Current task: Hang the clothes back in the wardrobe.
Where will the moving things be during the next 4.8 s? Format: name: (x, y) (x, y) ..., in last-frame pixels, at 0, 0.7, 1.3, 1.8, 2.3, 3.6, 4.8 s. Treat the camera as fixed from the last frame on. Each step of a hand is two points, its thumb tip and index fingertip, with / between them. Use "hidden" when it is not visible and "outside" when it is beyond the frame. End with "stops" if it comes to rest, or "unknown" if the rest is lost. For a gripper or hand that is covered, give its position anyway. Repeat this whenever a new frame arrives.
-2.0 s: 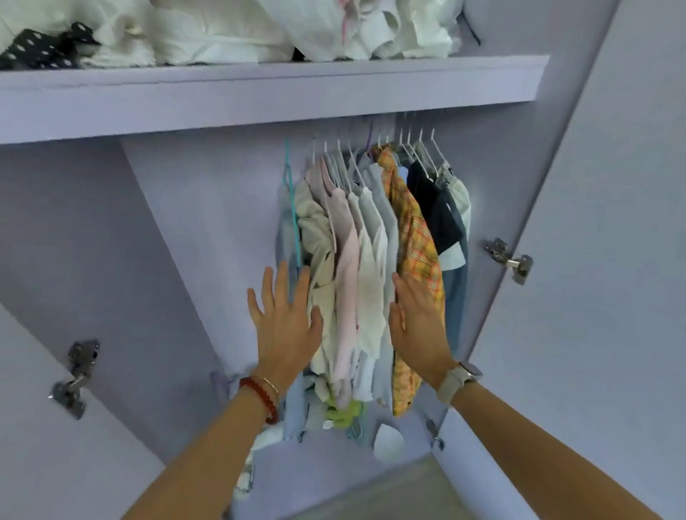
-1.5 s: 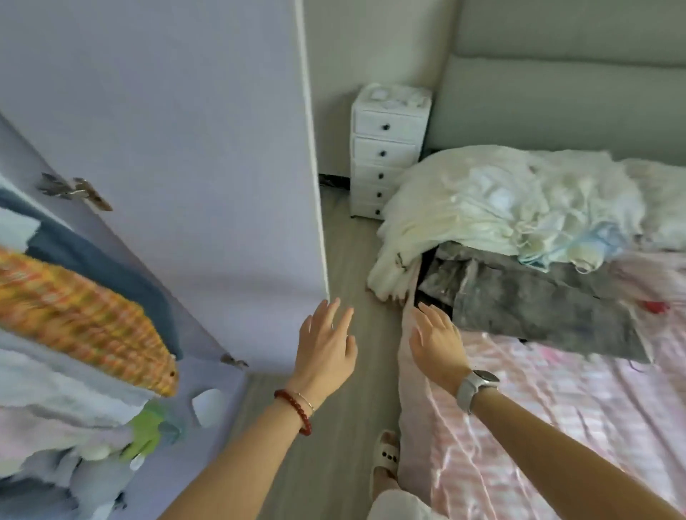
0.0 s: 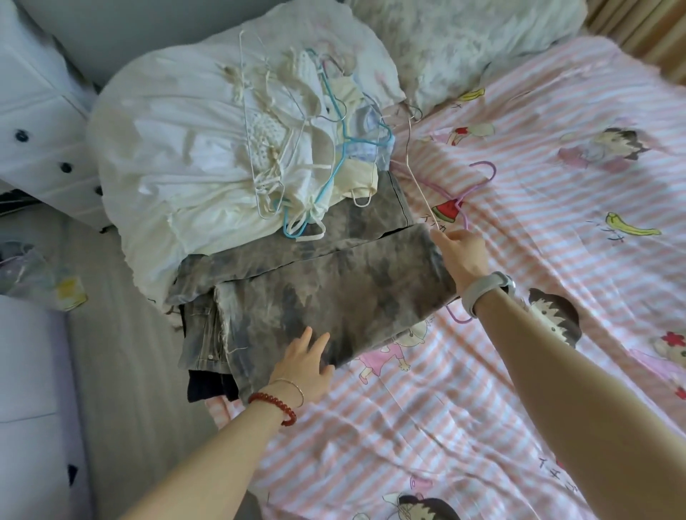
camouflage trousers on white hanger: (327, 295) (330, 393) hidden hidden hidden hidden hidden
left hand: (330, 360)/(327, 328) (280, 333)/(274, 280) unknown
right hand: (433, 230)/(443, 250) (489, 325)/(493, 379) unknown

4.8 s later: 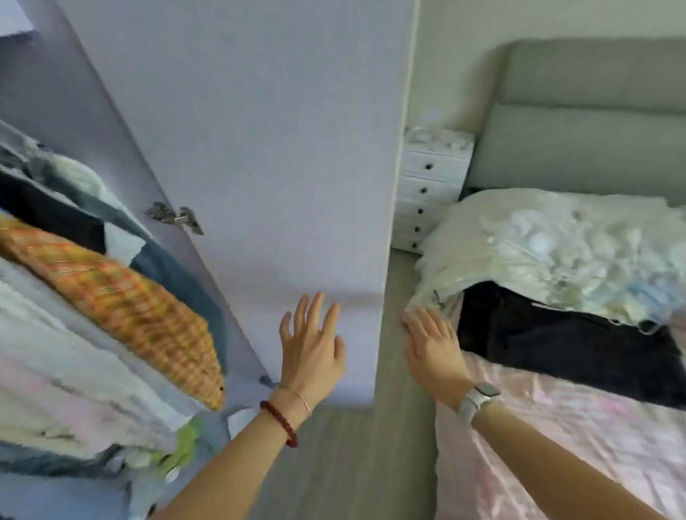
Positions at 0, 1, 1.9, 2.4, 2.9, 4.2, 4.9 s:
black trousers on pink hanger: (568, 343) (548, 338) (562, 353) (611, 387) (639, 374) (324, 412) outside
left hand: (337, 351)/(334, 317) (595, 364)/(594, 346) (573, 365)/(587, 366) (604, 413)/(634, 418) outside (261, 302)/(267, 315) outside
right hand: (408, 333)/(404, 306) outside outside outside outside (430, 300)/(447, 259) outside

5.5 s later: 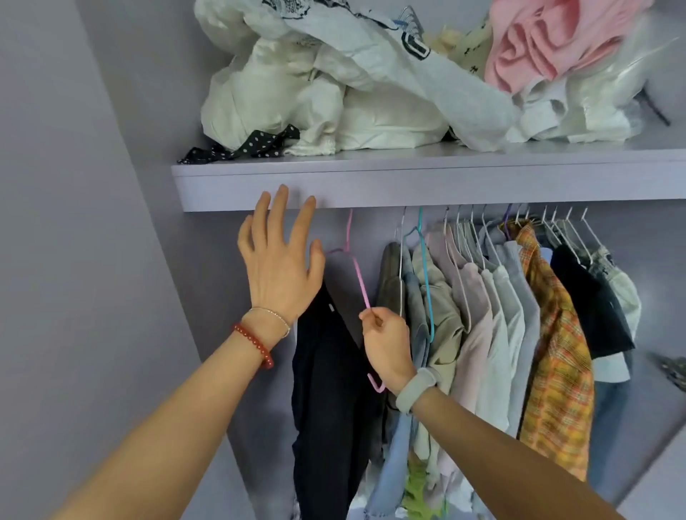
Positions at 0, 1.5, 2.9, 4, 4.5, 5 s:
black trousers on pink hanger: (330, 397) (366, 374) stops
left hand: (312, 238)/(306, 200) (540, 517)/(544, 467) unknown
right hand: (368, 311)/(357, 318) outside unknown

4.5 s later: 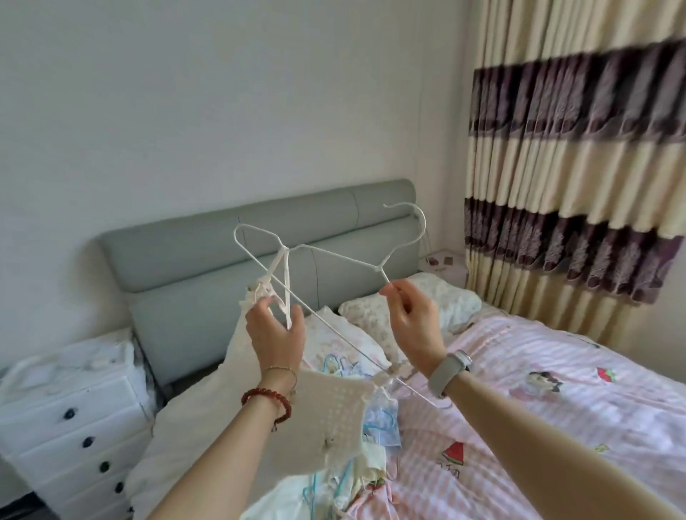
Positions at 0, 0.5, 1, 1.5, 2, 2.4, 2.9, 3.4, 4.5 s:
white crochet dress on white hanger: (295, 429) outside outside hidden hidden hidden hidden hidden hidden
left hand: (296, 307)/(277, 303) (412, 420)/(392, 408) outside unknown
right hand: (390, 286)/(386, 299) (571, 250)/(543, 269) (504, 436)/(465, 442) unknown

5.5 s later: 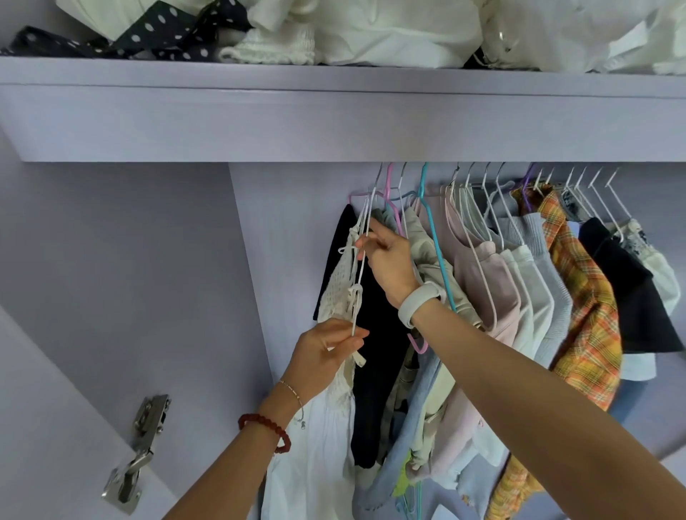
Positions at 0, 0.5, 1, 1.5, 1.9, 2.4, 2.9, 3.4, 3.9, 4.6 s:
white crochet dress on white hanger: (319, 423) (321, 418) (315, 414) (318, 421) (309, 434) (315, 406) (319, 420) (325, 452) stops
left hand: (356, 337)/(364, 323) (361, 326)/(368, 310) (348, 320)/(353, 297) (352, 323)/(359, 302) (324, 355)/(332, 335) (357, 305)/(361, 300) (380, 308)/(383, 292) (437, 306)/(416, 266) outside unknown
right hand: (371, 246)/(369, 218) (367, 235)/(365, 208) (352, 227)/(346, 203) (356, 232)/(347, 209) (327, 251)/(322, 228) (365, 228)/(350, 222) (405, 282)/(392, 251) (550, 354)/(545, 314) unknown

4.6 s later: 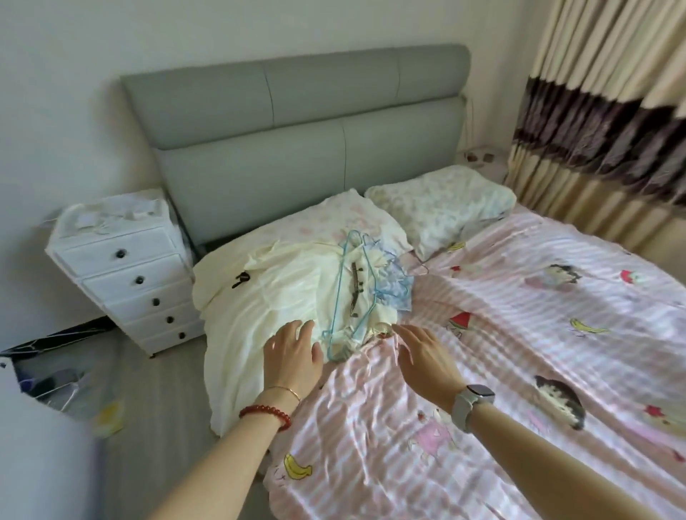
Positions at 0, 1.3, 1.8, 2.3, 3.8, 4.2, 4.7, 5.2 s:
cream dress on turquoise hanger: (284, 306) (307, 281) (326, 276) (331, 339) hidden hidden hidden hidden
left hand: (315, 338)/(311, 315) (331, 308)/(332, 297) (342, 178)/(330, 145) (286, 114)/(269, 84) unknown
right hand: (400, 342)/(391, 320) (396, 266)/(388, 263) (444, 182)/(430, 173) (512, 128)/(490, 110) unknown

